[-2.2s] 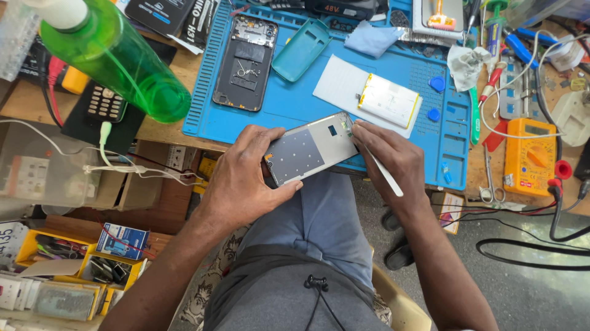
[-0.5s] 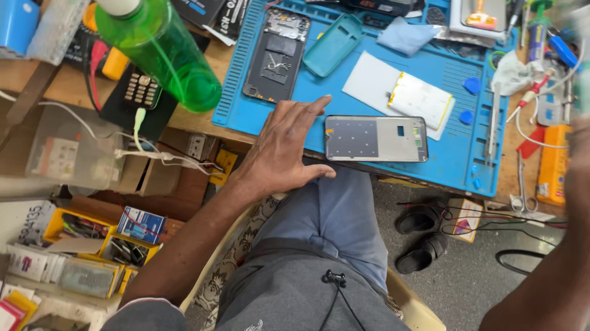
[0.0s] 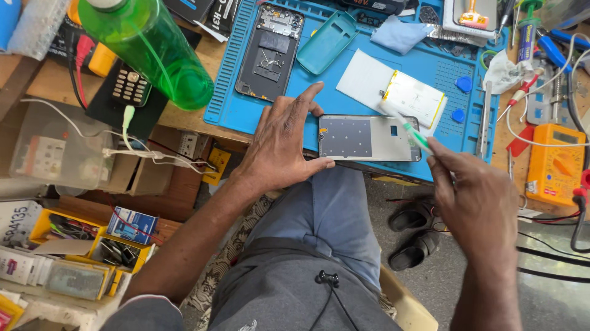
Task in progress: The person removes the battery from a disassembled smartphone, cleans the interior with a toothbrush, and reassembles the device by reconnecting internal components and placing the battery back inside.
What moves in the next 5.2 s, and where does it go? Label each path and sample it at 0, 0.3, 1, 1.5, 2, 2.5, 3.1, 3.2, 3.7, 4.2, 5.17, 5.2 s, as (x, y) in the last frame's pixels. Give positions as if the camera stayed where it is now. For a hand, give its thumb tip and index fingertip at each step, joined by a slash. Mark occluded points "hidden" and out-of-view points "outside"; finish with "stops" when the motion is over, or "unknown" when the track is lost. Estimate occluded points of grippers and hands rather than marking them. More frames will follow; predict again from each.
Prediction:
opened smartphone chassis: (369, 139) (380, 137) (377, 133) (364, 134) (359, 130) (359, 133) (363, 134) (365, 134) (373, 155) (354, 162) (345, 169) (345, 169)
green and white toothbrush: (419, 139) (462, 147) (464, 168) (340, 190) (373, 181) (343, 188) (380, 176) (413, 150) (426, 155) (402, 193) (386, 208) (387, 206)
left hand: (330, 170)/(317, 81) (337, 165)/(332, 83) (335, 162)/(333, 86) (325, 162)/(324, 96) (326, 165)/(317, 92) (325, 163)/(316, 92) (324, 166)/(322, 93) (329, 164)/(326, 92) (326, 176)/(348, 88) (336, 125)/(344, 118) stops
right hand: (414, 155)/(410, 135) (456, 170)/(457, 150) (471, 196)/(478, 172) (357, 223)/(357, 195) (377, 218)/(379, 191) (355, 209)/(351, 178) (398, 204)/(395, 174) (421, 180)/(428, 151) (403, 156)/(403, 150) (381, 180)/(379, 175) (365, 193)/(362, 190) (365, 193)/(361, 191)

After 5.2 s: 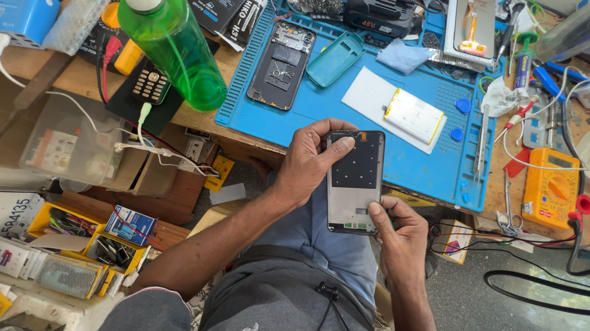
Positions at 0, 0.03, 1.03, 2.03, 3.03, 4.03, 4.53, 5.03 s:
opened smartphone chassis: (355, 182) (355, 182) (344, 185) (335, 191) (374, 224) (376, 113) (370, 127) (390, 109)
green and white toothbrush: (392, 222) (393, 221) (442, 180) (407, 174) (528, 149) (498, 126) stops
left hand: (352, 142)/(359, 136) (353, 142)/(359, 136) (364, 165)/(364, 158) (360, 164)/(360, 158) (388, 206)/(392, 197) (314, 94)/(363, 74) (315, 100)/(363, 83) (340, 97)/(358, 76)
right hand: (372, 207)/(369, 204) (371, 207)/(368, 205) (457, 201)/(455, 176) (430, 196)/(419, 168) (534, 176)/(542, 150) (388, 165)/(395, 147) (385, 149)/(402, 120) (425, 141)/(423, 130)

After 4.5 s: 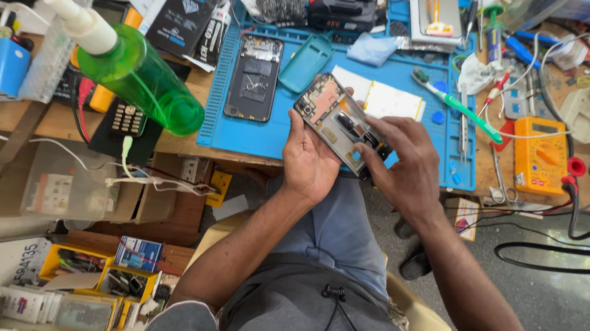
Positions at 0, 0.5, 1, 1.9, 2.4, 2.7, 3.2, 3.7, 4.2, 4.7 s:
opened smartphone chassis: (343, 126) (360, 106) (330, 105) (323, 99) (329, 98) (333, 100) (326, 96) (325, 94) (324, 93) (316, 83)
replacement phone screen with orange flex cable: (436, 17) (436, 17) (468, 3) (476, 5) (455, 60) (447, 78) (422, 93) (405, 86) (348, 83) (335, 80)
left hand: (287, 108)/(331, 85) (308, 102)/(325, 79) (289, 90)/(322, 72) (288, 87)/(311, 75) (294, 88)/(309, 80) (301, 92)/(313, 82) (305, 98)/(308, 76) (308, 104)/(309, 78) (313, 104)/(317, 81) (318, 102)/(321, 78)
right hand: (361, 145)/(372, 115) (398, 131)/(395, 122) (450, 17)/outside (495, 22)/(486, 13) (465, 103)/(448, 78) (478, 108)/(438, 70) (397, 155)/(439, 93) (386, 154)/(432, 87) (338, 142)/(368, 73) (334, 146)/(360, 83)

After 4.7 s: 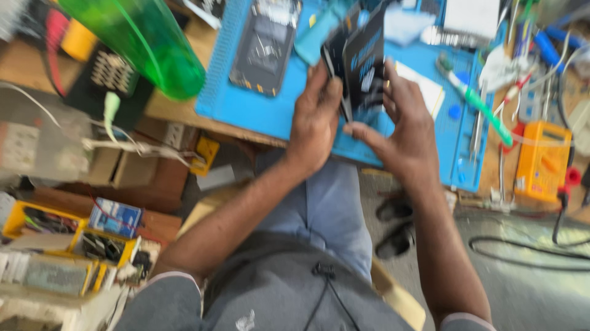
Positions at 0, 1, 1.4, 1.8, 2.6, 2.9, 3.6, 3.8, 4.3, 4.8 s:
opened smartphone chassis: (336, 60) hidden hidden hidden (352, 100) (353, 100) (353, 102) stops
replacement phone screen with orange flex cable: (365, 61) (363, 93) (376, 86) (378, 74) hidden hidden hidden hidden hidden hidden
left hand: (335, 82)/(342, 53) (348, 60)/(346, 23) (362, 91)/(353, 27) (361, 81)/(342, 30) (319, 75)/(366, 81) (322, 77)/(365, 78) (322, 78)/(367, 76) (323, 78)/(367, 77) (327, 82)/(367, 77) (322, 80)/(365, 85)
right hand: (344, 135)/(386, 66) (379, 134)/(383, 108) (392, 125)/(393, 107) (382, 126)/(398, 95) (360, 87)/(360, 64) (359, 81)/(363, 73) (357, 89)/(357, 71) (358, 99)/(354, 72) (358, 105)/(354, 82) (364, 108)/(356, 75)

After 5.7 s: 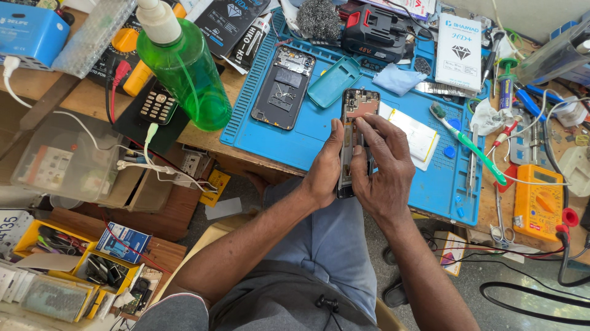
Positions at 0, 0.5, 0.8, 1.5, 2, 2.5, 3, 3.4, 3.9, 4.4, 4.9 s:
opened smartphone chassis: (356, 143) (357, 143) (362, 146) (360, 141) (360, 144) (360, 148) (366, 144) (370, 140) (372, 129) (376, 124) (369, 122)
left hand: (331, 123)/(370, 127) (332, 124)/(369, 127) (341, 127)/(370, 125) (335, 123)/(377, 125) (337, 123)/(371, 129) (338, 120)/(374, 133) (360, 142)/(371, 121) (358, 137)/(362, 112) (360, 132)/(364, 103) (362, 131)/(365, 105) (359, 127)/(362, 101)
right hand: (361, 148)/(360, 120) (364, 145)/(360, 119) (358, 145)/(359, 134) (380, 139)/(381, 129) (374, 133)/(375, 121) (367, 133)/(366, 123) (375, 129)/(379, 122) (373, 148)/(379, 139) (384, 136)/(391, 126) (369, 154)/(382, 129) (376, 155)/(392, 133)

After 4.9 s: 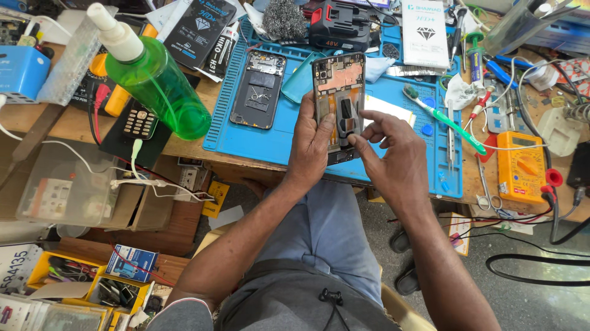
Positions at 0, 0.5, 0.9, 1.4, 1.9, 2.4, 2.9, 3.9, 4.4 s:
opened smartphone chassis: (339, 109) (344, 106) (335, 106) (332, 106) (332, 107) (332, 113) (331, 113) (328, 112) (326, 114)
left hand: (330, 114)/(330, 89) (335, 114)/(333, 88) (327, 114)/(325, 88) (329, 120)/(321, 86) (316, 106)/(320, 83) (324, 113)/(323, 88) stops
right hand: (351, 139)/(362, 116) (339, 143)/(348, 137) (339, 146)/(351, 121) (323, 164)/(325, 145) (322, 159)/(324, 119) (357, 125)/(361, 128) (350, 122)/(365, 107) (338, 151)/(348, 120) (333, 165)/(347, 124)

